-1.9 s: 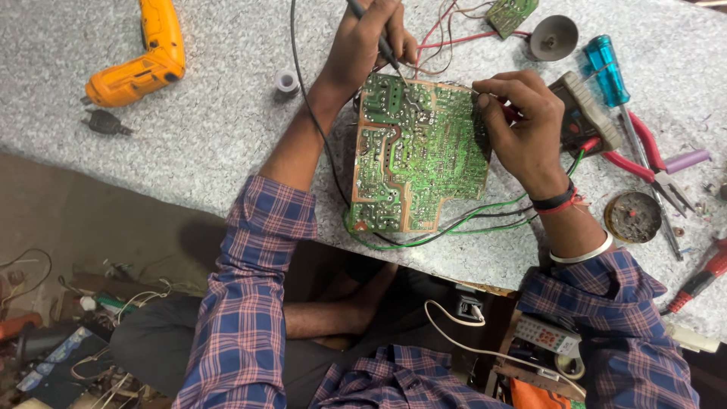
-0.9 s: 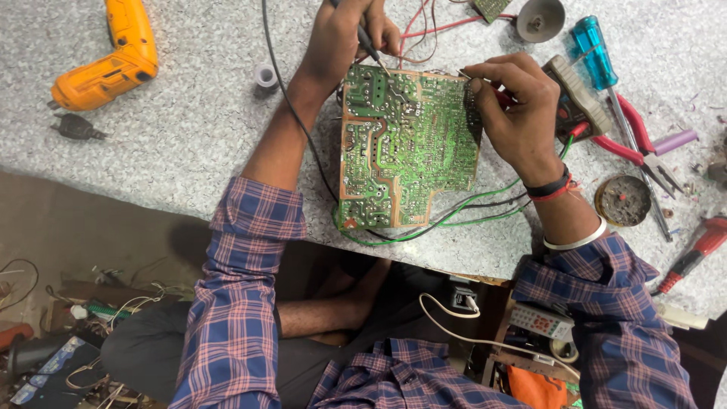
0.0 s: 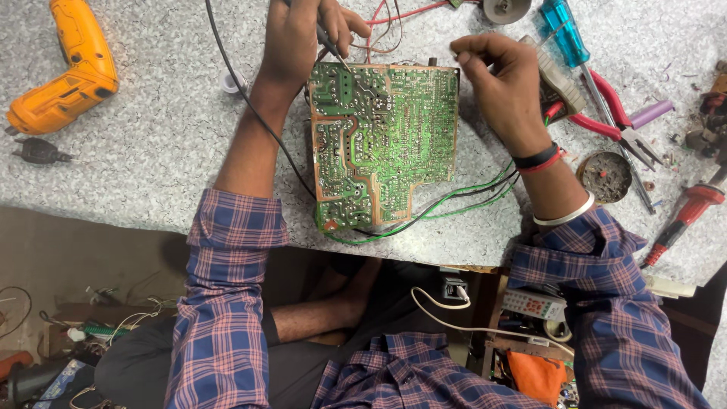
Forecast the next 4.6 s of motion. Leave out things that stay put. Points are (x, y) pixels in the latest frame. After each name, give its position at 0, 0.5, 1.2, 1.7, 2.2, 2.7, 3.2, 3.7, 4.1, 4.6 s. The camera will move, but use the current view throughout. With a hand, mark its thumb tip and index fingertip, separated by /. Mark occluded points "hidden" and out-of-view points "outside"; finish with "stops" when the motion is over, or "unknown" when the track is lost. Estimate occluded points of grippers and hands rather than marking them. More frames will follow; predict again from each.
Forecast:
black multimeter probe: (319, 30) (321, 32) (318, 28) (296, 2) (294, 3) (295, 3) (306, 11) (349, 46) (358, 52) (366, 49)
red multimeter probe: hidden hidden (476, 87) (464, 87) (461, 88) (462, 85) (474, 112) (458, 117) (452, 113) (481, 107)
left hand: outside/(333, 32) outside/(334, 34) outside/(336, 33) outside/(331, 31) outside/(324, 28) outside/(328, 26) outside (351, 16)/outside (369, 24)/outside (396, 55)/(385, 53)
right hand: (465, 56)/(456, 47) (467, 54)/(459, 44) (449, 71)/(439, 63) (439, 77)/(427, 66) (432, 77)/(424, 66) (431, 72)/(426, 59) (402, 110)/(414, 76) (386, 114)/(390, 82) (384, 103)/(390, 82) (421, 75)/(428, 65)

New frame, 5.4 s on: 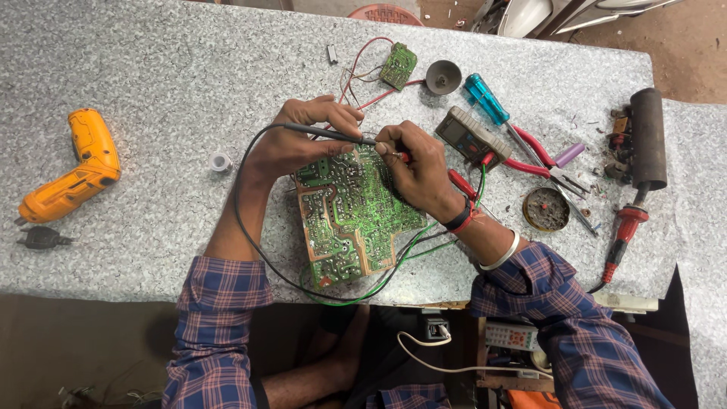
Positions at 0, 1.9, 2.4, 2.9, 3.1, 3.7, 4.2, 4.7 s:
large green circuit board: (357, 209) (362, 201) (365, 199) (359, 183) stops
black multimeter probe: (332, 134) hidden (313, 102) (309, 101) (310, 105) (318, 97) stops
red multimeter probe: (432, 168) (430, 140) (430, 147) (432, 136) hidden hidden hidden hidden
right hand: (379, 147)/(382, 143) (391, 146)/(400, 132) (395, 143)/(405, 138) (402, 128)/(414, 122) (407, 128)/(416, 115) (412, 125)/(408, 120) stops

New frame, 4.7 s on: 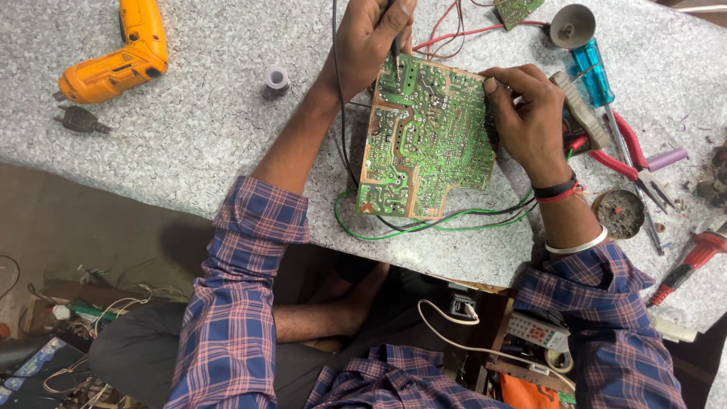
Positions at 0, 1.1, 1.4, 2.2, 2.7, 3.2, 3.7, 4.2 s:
black multimeter probe: (394, 23) (393, 29) (389, 34) (391, 24) (385, 5) outside (388, 19) (388, 25)
red multimeter probe: hidden (539, 100) (520, 105) (510, 92) (498, 114) (544, 107) (511, 129) (509, 132)
right hand: (488, 82)/(485, 72) (503, 73)/(501, 61) (492, 83)/(492, 69) (491, 82)/(494, 61) (504, 90)/(493, 65) (540, 72)/(506, 59) (474, 107)/(462, 100) (471, 109)/(459, 104)

